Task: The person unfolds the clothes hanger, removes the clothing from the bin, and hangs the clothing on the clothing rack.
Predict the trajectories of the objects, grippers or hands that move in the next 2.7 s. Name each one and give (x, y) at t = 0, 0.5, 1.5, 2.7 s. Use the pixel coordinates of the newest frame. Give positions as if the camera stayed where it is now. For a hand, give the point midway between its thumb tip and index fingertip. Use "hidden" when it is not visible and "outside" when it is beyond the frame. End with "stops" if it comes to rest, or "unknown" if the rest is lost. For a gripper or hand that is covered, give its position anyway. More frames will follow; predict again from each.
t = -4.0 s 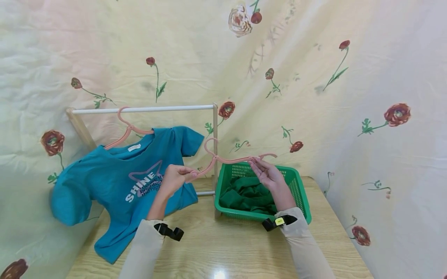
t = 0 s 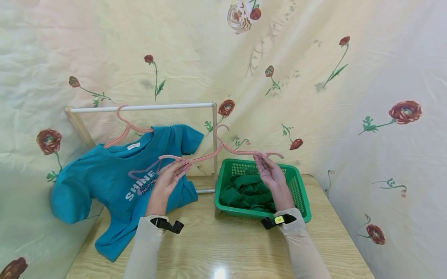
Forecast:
pink folding clothes hanger: (222, 146) (222, 145) (221, 145) (214, 152)
left hand: (190, 161) (189, 161) (189, 161) (211, 153)

